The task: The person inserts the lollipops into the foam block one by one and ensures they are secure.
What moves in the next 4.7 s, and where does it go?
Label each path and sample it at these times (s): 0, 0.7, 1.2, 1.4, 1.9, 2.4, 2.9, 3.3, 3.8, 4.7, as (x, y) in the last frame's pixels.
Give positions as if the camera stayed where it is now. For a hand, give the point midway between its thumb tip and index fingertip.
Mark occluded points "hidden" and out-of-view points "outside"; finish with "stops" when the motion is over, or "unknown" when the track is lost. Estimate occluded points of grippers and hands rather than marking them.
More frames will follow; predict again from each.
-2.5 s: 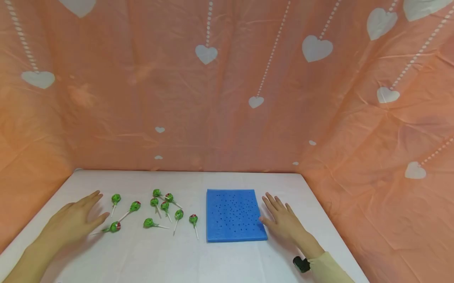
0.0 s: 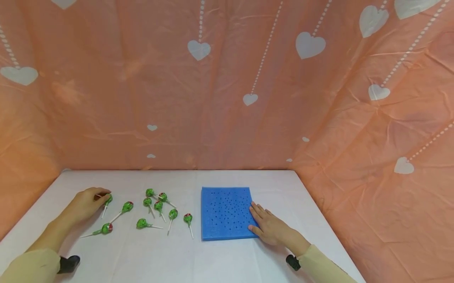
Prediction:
green-wrapped lollipop: (108, 200) (111, 193) (125, 184) (133, 180) (153, 174) (171, 172) (190, 176) (201, 182) (208, 189) (211, 193)
left hand: (106, 196) (109, 191) (122, 182) (129, 178) (148, 173) (166, 171) (187, 175) (198, 181) (206, 188) (209, 193)

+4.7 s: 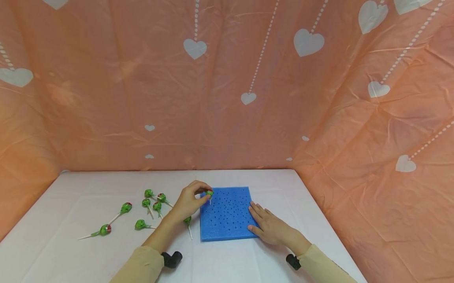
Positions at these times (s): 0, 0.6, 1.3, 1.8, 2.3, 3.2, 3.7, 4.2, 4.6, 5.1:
green-wrapped lollipop: (187, 220) (187, 220) (187, 220) (187, 220) (187, 220) (188, 219) (188, 219) (191, 217) (195, 207) (203, 198)
left hand: (208, 194) (209, 196) (208, 197) (202, 191) (187, 201) (186, 218) (187, 219) (188, 215) (193, 207) (202, 199)

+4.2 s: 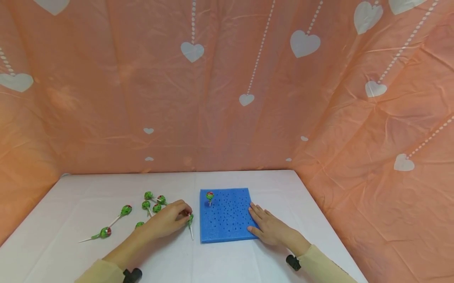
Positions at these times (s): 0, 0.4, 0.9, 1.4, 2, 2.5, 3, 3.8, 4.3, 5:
green-wrapped lollipop: (190, 219) (194, 209) (202, 200) (213, 190) (216, 189) (217, 190) (217, 191) stops
left hand: (188, 217) (193, 208) (201, 200) (212, 191) (217, 190) (216, 192) (216, 193) (216, 196) (216, 196) (211, 193)

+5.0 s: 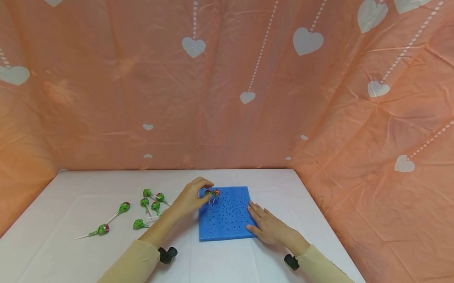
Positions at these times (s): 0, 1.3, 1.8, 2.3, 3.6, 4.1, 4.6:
green-wrapped lollipop: hidden (168, 215) (168, 212) (168, 212) (183, 194) (198, 186) (213, 182)
left hand: (210, 191) (170, 210) (169, 217) (169, 218) (185, 196) (200, 188) (214, 183)

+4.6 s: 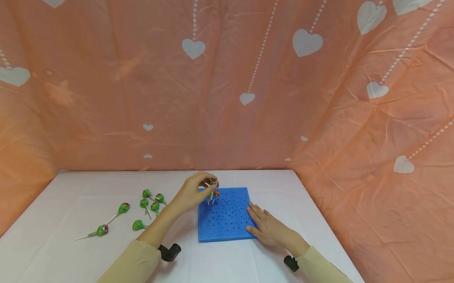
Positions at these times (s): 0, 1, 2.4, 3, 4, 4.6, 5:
green-wrapped lollipop: (213, 183) (223, 186) (223, 191) (223, 194) stops
left hand: (214, 184) (224, 186) (224, 191) (224, 195) (213, 188) (181, 193) (158, 205)

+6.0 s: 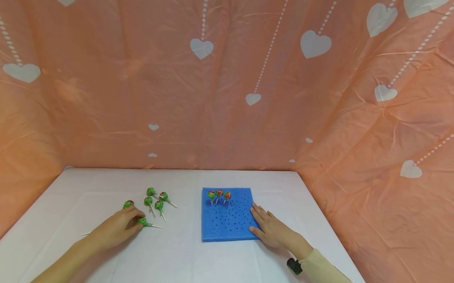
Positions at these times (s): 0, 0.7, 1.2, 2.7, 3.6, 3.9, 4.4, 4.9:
green-wrapped lollipop: (142, 222) (143, 222) (152, 216) (206, 198) (233, 193) stops
left hand: (142, 224) (143, 222) (151, 215) (204, 198) (233, 193) stops

